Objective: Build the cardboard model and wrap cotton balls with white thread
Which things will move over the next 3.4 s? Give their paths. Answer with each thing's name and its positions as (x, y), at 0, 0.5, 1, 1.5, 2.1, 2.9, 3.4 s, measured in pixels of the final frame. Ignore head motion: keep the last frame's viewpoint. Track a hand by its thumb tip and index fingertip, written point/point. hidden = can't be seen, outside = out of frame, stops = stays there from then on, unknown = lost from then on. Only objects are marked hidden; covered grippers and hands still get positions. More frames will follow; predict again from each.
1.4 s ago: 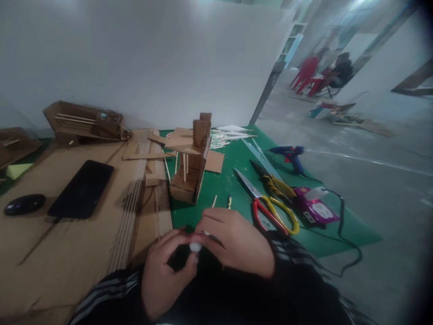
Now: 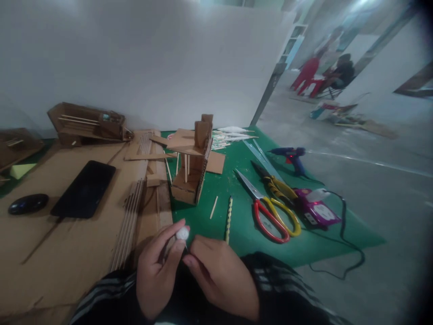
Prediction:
small ball of white thread: (182, 234) (191, 244) (190, 253) (181, 248) (182, 240) (197, 247) (192, 248)
left hand: (179, 239)/(182, 224) (188, 247)/(189, 239) (187, 252)/(184, 237) (179, 247)/(183, 237) (180, 237)/(185, 231) (197, 250)/(196, 246) (189, 246)/(190, 243)
right hand: (185, 256)/(189, 265) (199, 252)/(202, 259) (188, 238)/(195, 239) (189, 240)/(200, 250) (187, 271)/(201, 275) (193, 238)/(192, 244) (213, 213)/(209, 208)

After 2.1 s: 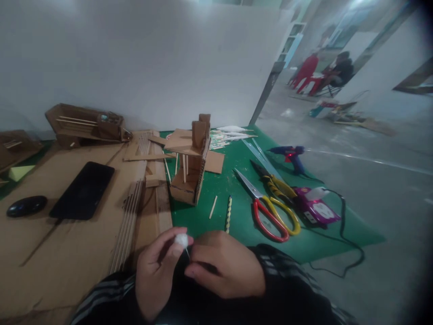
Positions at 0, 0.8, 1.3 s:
small ball of white thread: (181, 240) (196, 248) (190, 249)
left hand: (179, 238)/(184, 231) (196, 250)/(195, 247) (188, 247)/(189, 244)
right hand: (186, 272)/(200, 275) (192, 238)/(191, 245) (211, 214)/(207, 208)

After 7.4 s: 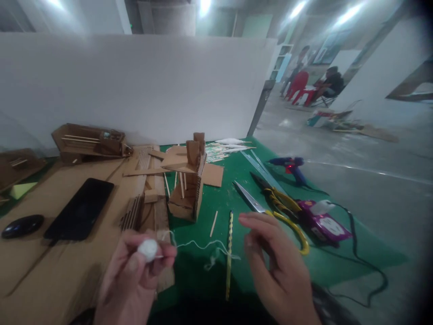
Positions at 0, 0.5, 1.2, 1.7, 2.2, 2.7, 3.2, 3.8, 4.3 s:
small ball of white thread: (148, 250) (169, 243) (185, 248) (191, 266) (187, 262) (183, 249) (189, 253) (193, 266) (189, 261)
left hand: (136, 252)/(136, 244) (173, 244)/(168, 239) (183, 247)/(183, 243) (188, 265)/(185, 262) (180, 262)/(177, 261) (180, 247)/(183, 238) (189, 255)/(192, 243) (192, 264)/(186, 252) (188, 261)/(192, 249)
right hand: (254, 234)/(244, 221) (187, 275)/(178, 247) (202, 286)/(194, 310) (192, 247)/(186, 249) (190, 248)/(177, 250) (193, 262)/(188, 270) (204, 276)/(200, 288) (197, 253)/(188, 252) (197, 251)/(195, 264)

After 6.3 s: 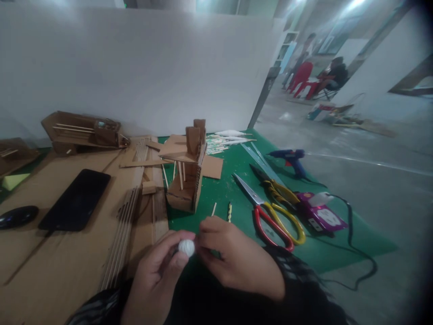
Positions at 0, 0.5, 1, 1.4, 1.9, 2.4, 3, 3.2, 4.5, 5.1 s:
small ball of white thread: (187, 247) (188, 246) (192, 254) (191, 256) (190, 248) (188, 244) (184, 243) (191, 246) (194, 255) (197, 257)
left hand: (184, 248)/(190, 236) (186, 248)/(192, 233) (194, 255)/(193, 251) (192, 255)/(187, 257) (187, 245)/(193, 242) (185, 247)/(180, 227) (182, 244)/(183, 233) (189, 251)/(191, 236) (193, 255)/(191, 247) (194, 260)/(202, 249)
right hand: (198, 249)/(196, 258) (209, 271)/(205, 280) (205, 258)/(200, 266) (191, 250)/(185, 251) (191, 244)/(189, 247) (192, 233)/(185, 239) (195, 262)/(195, 274) (208, 273)/(204, 283) (192, 239)/(180, 241) (199, 244)/(184, 245)

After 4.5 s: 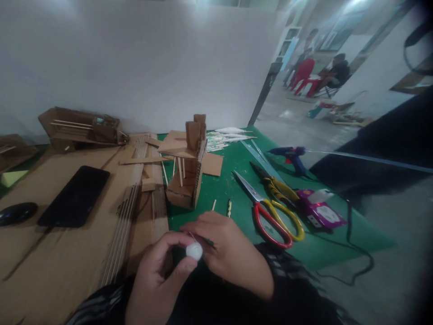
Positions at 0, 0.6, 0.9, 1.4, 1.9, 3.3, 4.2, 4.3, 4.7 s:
small ball of white thread: (194, 251) (196, 253) (187, 248) (187, 241) (196, 254) (195, 263) (187, 261) (185, 258) (182, 246)
left hand: (193, 251)/(191, 243) (194, 256)/(202, 245) (188, 253)/(192, 239) (185, 245)/(188, 230) (194, 255)/(189, 242) (196, 266)/(199, 250) (187, 267)/(190, 254) (186, 262)/(188, 253) (181, 250)/(181, 238)
right hand: (192, 235)/(180, 237) (199, 241)/(184, 242) (194, 249)/(192, 259) (202, 264)/(203, 276) (202, 246)/(194, 251) (209, 253)/(204, 268) (191, 243)/(185, 251) (191, 251)/(189, 263) (195, 274)/(198, 287)

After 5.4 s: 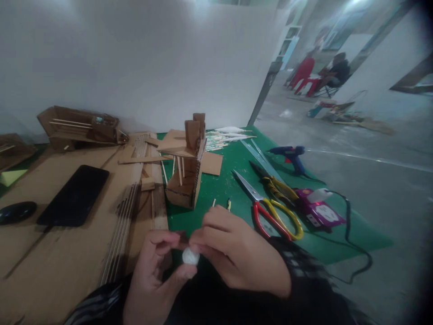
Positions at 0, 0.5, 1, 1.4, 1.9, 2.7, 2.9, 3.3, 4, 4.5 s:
small ball of white thread: (191, 256) (181, 256) (185, 254) (196, 266) (189, 260) (189, 255) (195, 264) (185, 266) (175, 246) (167, 239)
left hand: (190, 263)/(179, 239) (188, 260)/(189, 247) (190, 263)/(186, 243) (204, 275)/(208, 257) (194, 268)/(188, 253) (195, 267)/(184, 255) (201, 277)/(190, 266) (192, 276)/(183, 256) (179, 250)/(169, 249) (170, 238)/(159, 236)
right hand: (196, 244)/(192, 252) (188, 241)/(185, 249) (200, 279)/(202, 291) (209, 261)/(205, 274) (193, 235)/(192, 243) (206, 279)/(211, 296) (209, 266)/(208, 280) (196, 242)/(194, 253) (181, 275)/(186, 286) (184, 259)/(180, 239)

